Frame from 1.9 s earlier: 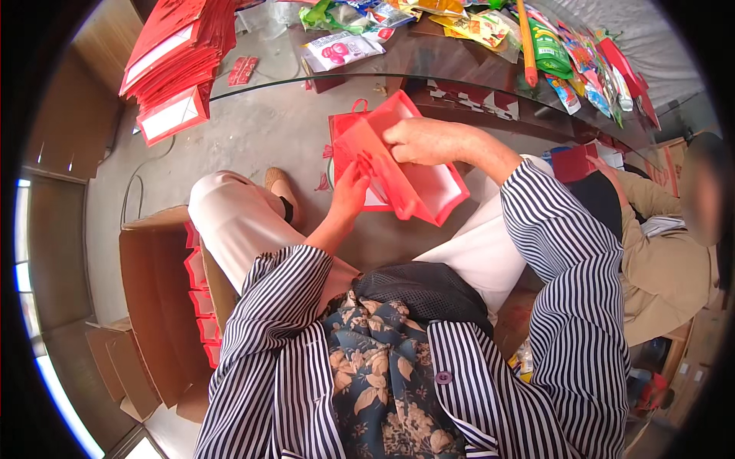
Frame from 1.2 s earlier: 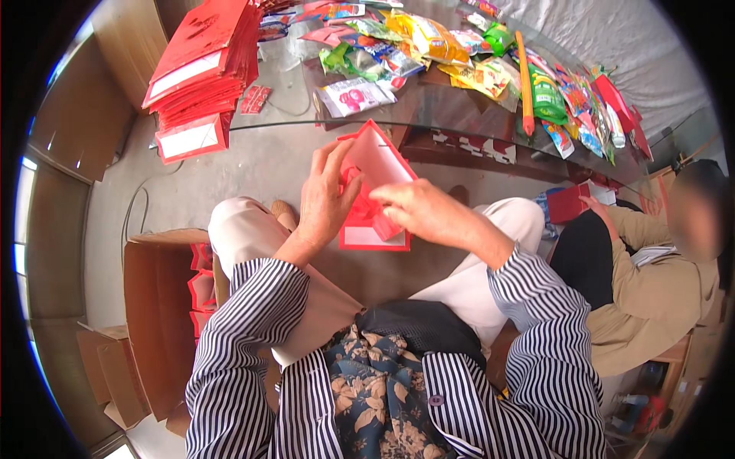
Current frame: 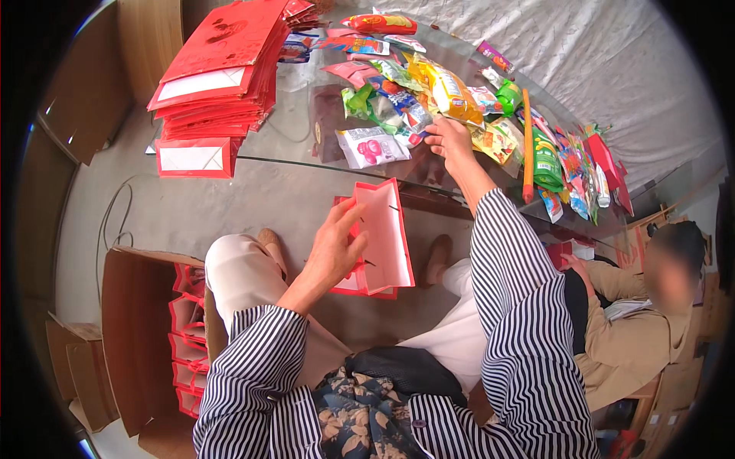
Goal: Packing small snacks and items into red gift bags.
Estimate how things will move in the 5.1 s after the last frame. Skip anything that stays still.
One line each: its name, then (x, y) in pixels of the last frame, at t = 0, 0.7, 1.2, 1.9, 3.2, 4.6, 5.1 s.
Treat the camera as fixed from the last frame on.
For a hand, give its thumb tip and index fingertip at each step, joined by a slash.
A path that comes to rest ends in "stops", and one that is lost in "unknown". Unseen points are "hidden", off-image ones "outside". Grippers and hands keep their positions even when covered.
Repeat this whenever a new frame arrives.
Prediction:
red paper gift bag: (381, 238) (382, 238) (381, 236) (372, 254) (384, 241) (384, 239) (381, 254)
large yellow chip bag: (446, 91) (441, 89) (459, 93) (442, 235) (379, 264) stops
flat yellow snack packet: (494, 141) (494, 141) (494, 141) (494, 141) (494, 141) (475, 164) (414, 218)
right hand: (436, 119)/(430, 123) (451, 107)/(436, 120) (466, 112)/(462, 109) (494, 264)/(478, 249) (379, 230)/(375, 217) (495, 158)/(494, 134) (437, 215)/(430, 184)

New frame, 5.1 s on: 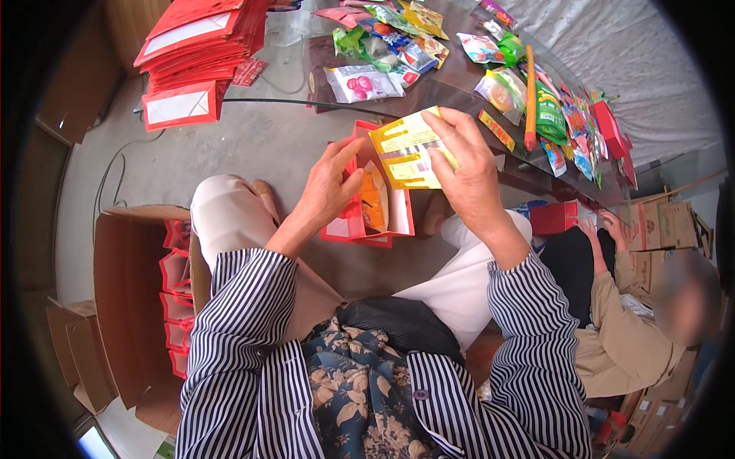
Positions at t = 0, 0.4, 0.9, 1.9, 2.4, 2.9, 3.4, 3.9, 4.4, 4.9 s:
red paper gift bag: (377, 195) (380, 192) (378, 188) (377, 191) (373, 187) (376, 182) (370, 181) (372, 180) (372, 191) (370, 194)
flat yellow snack packet: (411, 149) (376, 152) (377, 148) (377, 175) hidden hidden hidden hidden hidden hidden
white and purple jelly pouch: (363, 84) (363, 84) (363, 84) (363, 84) (363, 84) (363, 84) (349, 80) (423, 64) (379, 126) (355, 131)
left hand: (358, 170)/(361, 140) (357, 171)/(361, 139) (359, 172)/(361, 140) (354, 176)/(361, 142) (349, 176)/(353, 143) (350, 175)/(353, 142) (349, 174)/(350, 143) (350, 174)/(351, 142) (346, 173)/(348, 140) (340, 173)/(340, 138)
right hand: (437, 149)/(429, 115) (390, 159)/(375, 130) (389, 157)/(384, 146) (369, 156)/(368, 154) (372, 159)/(370, 157) (381, 110)/(384, 82) (364, 93)/(361, 82) (438, 67)/(439, 60) (403, 129)/(398, 121) (373, 147)/(374, 137)

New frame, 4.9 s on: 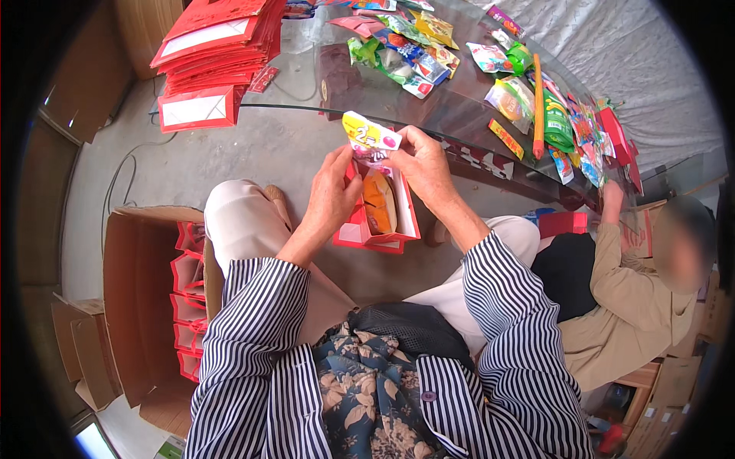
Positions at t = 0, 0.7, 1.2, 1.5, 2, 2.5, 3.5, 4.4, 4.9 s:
red paper gift bag: (385, 201) (392, 200) (393, 197) (396, 196) (393, 197) (391, 194) (405, 190) (410, 195) (269, 215)
large yellow chip bag: (379, 204) (379, 204) (379, 204) (379, 204) (379, 204) (379, 204) (379, 204) (379, 204) (250, 162)
white and purple jelly pouch: (371, 139) (386, 145) (393, 162) (391, 164) hidden hidden hidden hidden hidden
left hand: (356, 180)/(355, 146) (362, 182)/(363, 148) (365, 186)/(371, 147) (366, 185)/(373, 147) (367, 185)/(372, 149) (365, 183)/(368, 144) (372, 159)/(376, 138) (415, 126)/(416, 123) unknown
right hand: (388, 155)/(389, 145) (401, 155)/(406, 144) (406, 166)/(412, 155) (408, 169)/(408, 160) (395, 174)/(394, 166) (399, 154)/(397, 145) (434, 175)/(424, 170) (458, 174)/(446, 168) (449, 178)/(437, 172)

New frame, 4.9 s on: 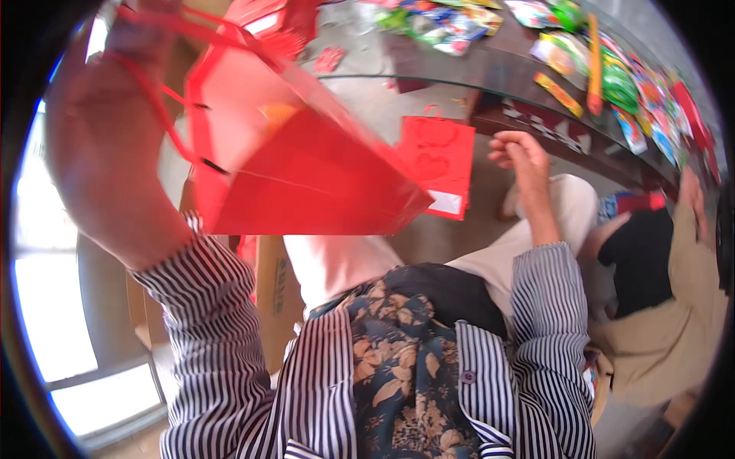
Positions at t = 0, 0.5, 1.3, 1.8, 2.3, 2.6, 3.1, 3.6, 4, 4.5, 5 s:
red paper gift bag: (293, 155) (155, 226) (175, 294) (225, 357) (259, 362) (262, 353) hidden hidden hidden hidden hidden
red paper gift bag: (438, 163) (438, 163) (438, 163) (438, 163) (438, 163) (438, 163) (438, 163) (436, 184) (434, 185) (433, 185) (437, 174)
left hand: (95, 49)/outside (38, 202)/(37, 178) (114, 301)/(113, 287) (166, 346)/(165, 338) (239, 346)/(241, 341) (265, 355)/(258, 351) (273, 213)/(273, 196) (411, 180)/(400, 173) (411, 189)/(406, 184) (410, 187)/(408, 185) (404, 177)/(402, 172)
right hand: (510, 144)/(498, 137) (506, 161)/(497, 157) (490, 163)/(481, 162) (493, 167)/(485, 164) (492, 165)/(484, 164) (496, 166)/(488, 164) (478, 159)/(473, 159) (472, 199)/(468, 191) (461, 202)/(466, 190) (466, 190)/(467, 187) (477, 181)/(474, 181)

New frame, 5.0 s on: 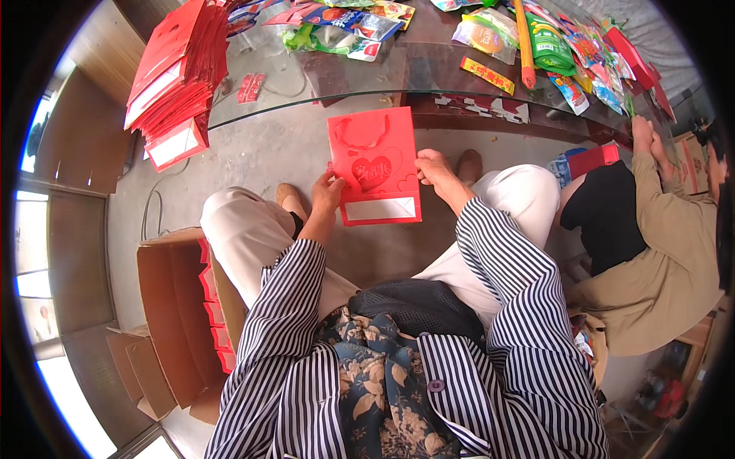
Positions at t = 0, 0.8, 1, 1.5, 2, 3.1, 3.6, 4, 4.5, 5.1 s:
red paper gift bag: (374, 165) (375, 162) (368, 166) (365, 173) (433, 186) (431, 227) (392, 187) (393, 171) (382, 162) (372, 165)
left hand: (342, 177)/(340, 172) (314, 154)/(336, 163) (324, 169)/(326, 170) (349, 182)/(351, 153) (417, 226)/(403, 172) (314, 157)/(347, 155) (297, 150)/(331, 147) (311, 157)/(340, 153) (348, 162)/(350, 133) (362, 183)/(354, 182)
right hand: (415, 162)/(413, 163) (437, 161)/(430, 150) (439, 163)/(431, 156) (375, 183)/(373, 173) (393, 184)/(394, 175) (398, 223)/(395, 206) (441, 196)/(434, 160) (444, 172)/(454, 164) (408, 154)/(417, 156) (393, 158)/(400, 163)

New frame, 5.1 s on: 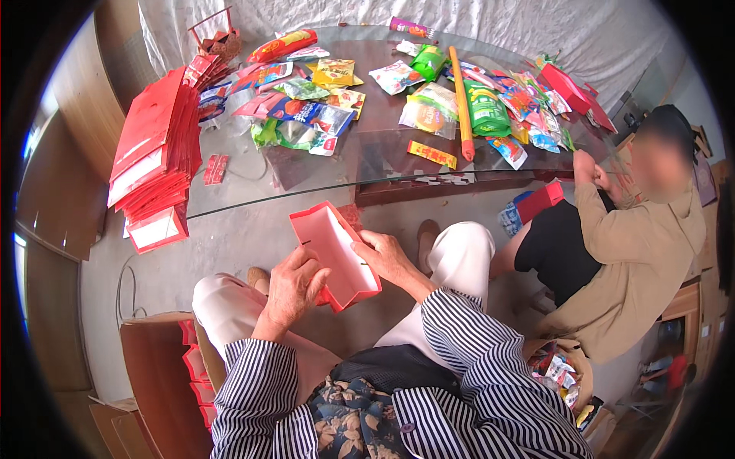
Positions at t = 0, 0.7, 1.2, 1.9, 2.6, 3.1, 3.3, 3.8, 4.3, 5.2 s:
small orange snack stick packet: (432, 154) (432, 154) (404, 160) (398, 182) hidden hidden hidden hidden hidden hidden
blue and white snack packet: (314, 114) (314, 114) (314, 114) (314, 114) (314, 114) (310, 115) (304, 101) (328, 145) (326, 267) hidden
left hand: (328, 273)/(320, 272) (328, 269)/(323, 270) (325, 268)/(320, 270) (325, 266)/(320, 264) (331, 269)/(325, 266) (329, 260)/(322, 260) (328, 260)/(320, 260) (325, 260)/(319, 262) (319, 261)/(315, 261) (355, 319)/(357, 299)
right hand: (352, 245)/(359, 248) (361, 226)/(361, 220) (415, 178)/(414, 159) (402, 185)/(401, 179) (336, 215)/(329, 200) (302, 144)/(297, 123) (317, 122)/(312, 102) (353, 156)/(342, 124) (360, 278)/(346, 267) (367, 237)/(362, 213)

